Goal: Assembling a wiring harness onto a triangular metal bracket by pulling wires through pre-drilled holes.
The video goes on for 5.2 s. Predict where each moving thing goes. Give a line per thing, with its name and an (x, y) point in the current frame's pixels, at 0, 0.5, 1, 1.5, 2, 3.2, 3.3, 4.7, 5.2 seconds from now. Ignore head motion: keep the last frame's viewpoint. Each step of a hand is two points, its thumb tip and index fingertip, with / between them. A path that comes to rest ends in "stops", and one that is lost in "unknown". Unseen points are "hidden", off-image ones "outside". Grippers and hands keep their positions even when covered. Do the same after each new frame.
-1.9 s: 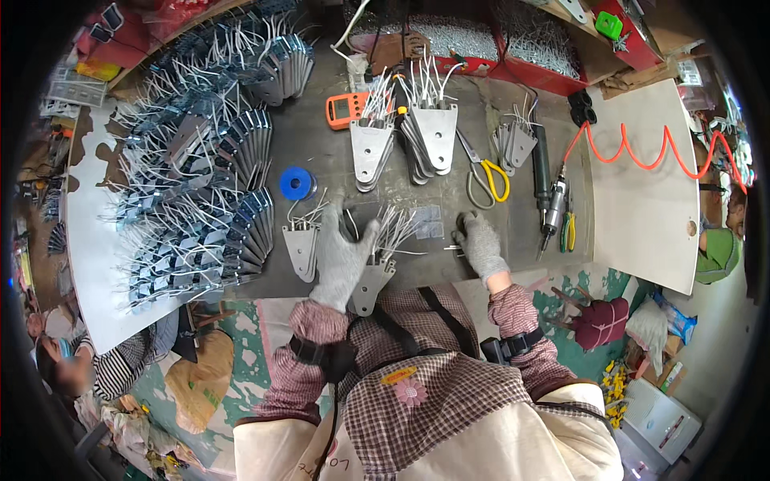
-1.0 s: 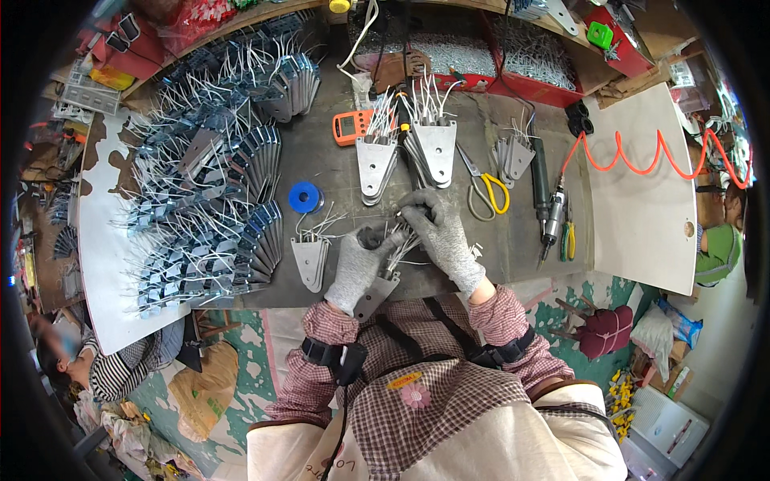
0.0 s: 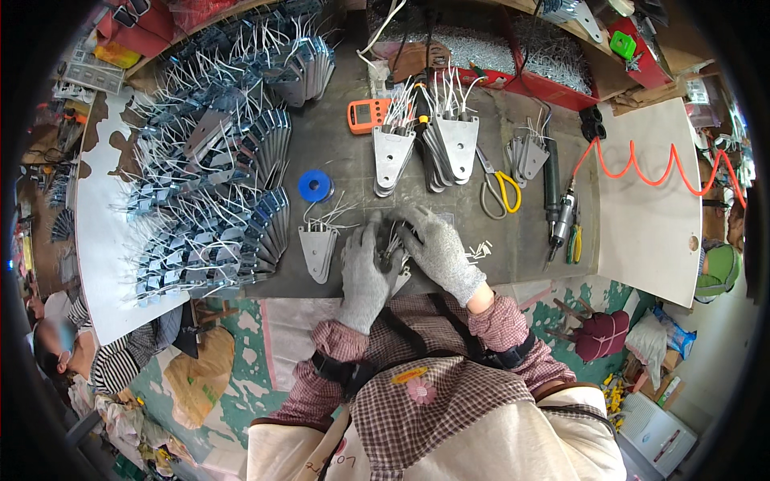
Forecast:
triangular metal bracket with white wires: (398, 279) (400, 278) (382, 273) (376, 287) hidden hidden hidden hidden hidden
triangular metal bracket with white wires: (316, 250) (316, 250) (316, 250) (322, 252) (380, 270) (397, 288) (397, 288) hidden hidden
left hand: (397, 248)/(379, 214) (397, 262)/(372, 225) (390, 266)/(359, 223) (320, 252)/(321, 230) (405, 285)/(357, 226) (420, 234)/(421, 225) (419, 234)/(421, 229) (420, 230)/(417, 226) (425, 231)/(420, 230)
right hand: (403, 232)/(399, 213) (402, 250)/(400, 243) (417, 226)/(412, 217) (382, 288)/(378, 274) (383, 224)/(381, 214) (466, 260)/(465, 251) (464, 261)/(464, 251) (439, 213)/(440, 204) (436, 215)/(437, 201)

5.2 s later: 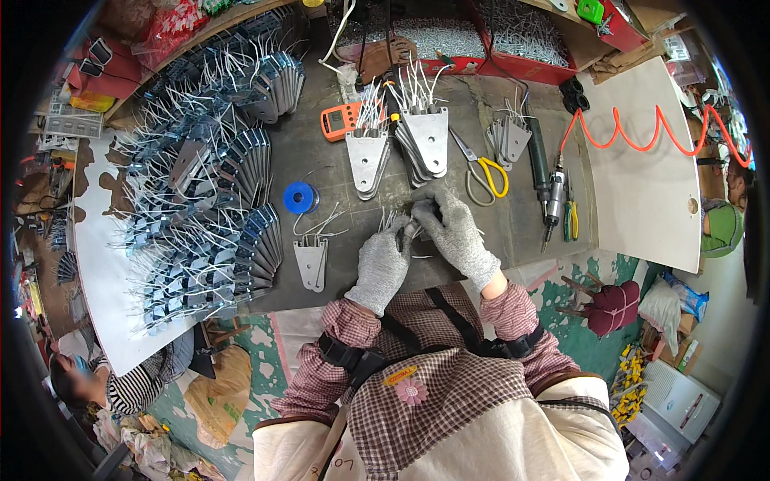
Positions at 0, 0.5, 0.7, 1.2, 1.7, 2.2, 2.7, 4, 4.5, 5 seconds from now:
triangular metal bracket with white wires: hidden hidden hidden hidden (388, 271) (381, 289) (388, 287) (392, 282) (393, 278) (385, 269)
left hand: (412, 229)/(408, 229) (411, 233)/(404, 225) (409, 240)/(396, 224) (394, 262)/(376, 229) (394, 269)/(369, 226) (397, 221)/(396, 211) (397, 229)/(394, 221) (395, 239)/(386, 228) (388, 262)/(369, 233) (387, 262)/(359, 225)
right hand: (419, 212)/(418, 198) (414, 218)/(414, 202) (412, 228)/(409, 210) (407, 254)/(403, 243) (428, 228)/(424, 222) (456, 236)/(456, 223) (411, 205)/(408, 199) (396, 220)/(390, 208) (398, 255)/(391, 244) (394, 254)/(388, 248)

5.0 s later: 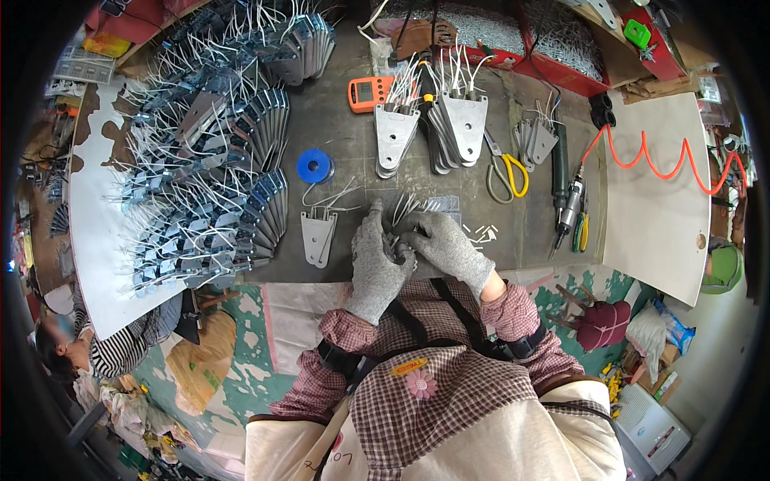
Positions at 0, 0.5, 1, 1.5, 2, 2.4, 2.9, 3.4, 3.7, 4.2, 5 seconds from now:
triangular metal bracket with white wires: (396, 253) (383, 273) hidden hidden hidden hidden hidden hidden hidden hidden hidden
triangular metal bracket with white wires: (316, 234) (319, 230) (386, 262) (386, 271) (402, 276) (406, 274) hidden hidden hidden hidden hidden
left hand: (397, 246)/(375, 203) (329, 234)/(299, 210) (389, 275)/(359, 228) (393, 276)/(367, 230) (431, 220)/(430, 211) (429, 220)/(427, 211) (426, 220)/(423, 212) (429, 220)/(423, 217) (426, 224)/(418, 203) (425, 237)/(407, 192) (411, 253)/(390, 209)
right hand: (407, 239)/(401, 231) (456, 211)/(448, 202) (394, 214)/(393, 206) (481, 201)/(484, 202) (459, 228)/(465, 218) (464, 230)/(464, 219) (447, 203)/(448, 193) (442, 205)/(444, 191) (440, 212)/(437, 198) (436, 216)/(428, 201) (423, 241)/(419, 229)

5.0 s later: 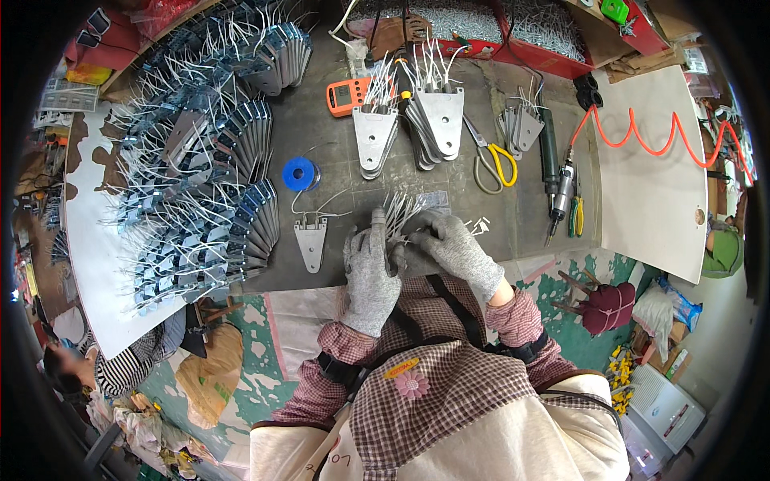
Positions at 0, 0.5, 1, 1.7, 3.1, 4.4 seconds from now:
left hand: (402, 251)/(377, 210) (407, 232)/(389, 189) (396, 248)/(378, 204) (399, 256)/(376, 206) (400, 265)/(374, 215) (400, 264)/(379, 218)
right hand: (412, 238)/(409, 227) (419, 214)/(414, 203) (422, 223)/(419, 206) (407, 239)/(401, 230) (406, 235)/(399, 224) (400, 245)/(392, 238)

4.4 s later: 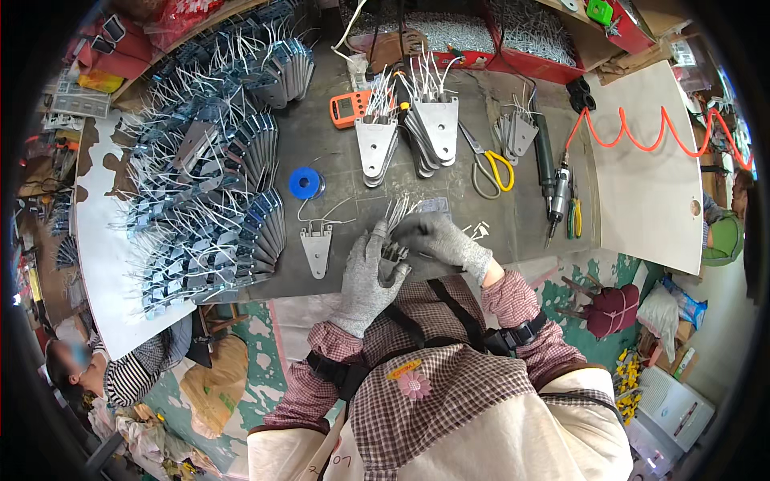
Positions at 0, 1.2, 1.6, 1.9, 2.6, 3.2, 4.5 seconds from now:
triangular metal bracket with white wires: (387, 268) (385, 276) (385, 276) (385, 276) (377, 281) (380, 274) (396, 273)
left hand: (401, 265)/(381, 221) (391, 231)/(394, 200) (385, 223)/(393, 191) (394, 216)/(394, 198) (404, 212)/(402, 196) (398, 201)/(395, 192) (407, 209)/(398, 205)
right hand: (402, 247)/(394, 241) (460, 235)/(463, 227) (460, 236)/(464, 230) (443, 229)/(445, 220) (397, 271)/(391, 257) (418, 224)/(417, 214) (405, 184)/(404, 171)

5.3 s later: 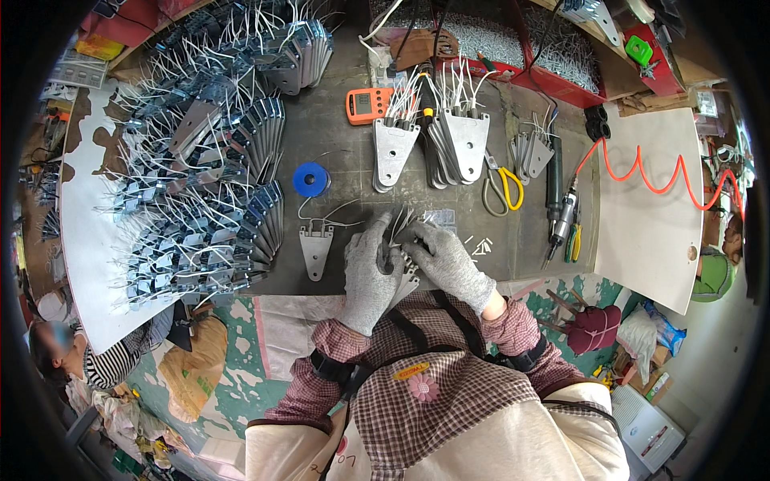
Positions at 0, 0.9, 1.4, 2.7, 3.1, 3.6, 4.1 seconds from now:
triangular metal bracket with white wires: (405, 284) (383, 294) hidden hidden hidden hidden hidden
triangular metal bracket with white wires: (315, 251) (319, 243) (396, 287) (399, 300) hidden hidden hidden
left hand: (398, 255)/(383, 213) (326, 254)/(294, 226) (395, 295)/(378, 245) (430, 245)/(431, 231) (426, 244)/(422, 231) (432, 241)/(427, 233) (431, 245)/(419, 211)
right hand: (408, 248)/(403, 238) (455, 221)/(447, 212) (396, 235)/(392, 224) (467, 239)/(467, 228) (449, 227)/(449, 214) (448, 221)/(450, 205) (437, 236)/(435, 215)

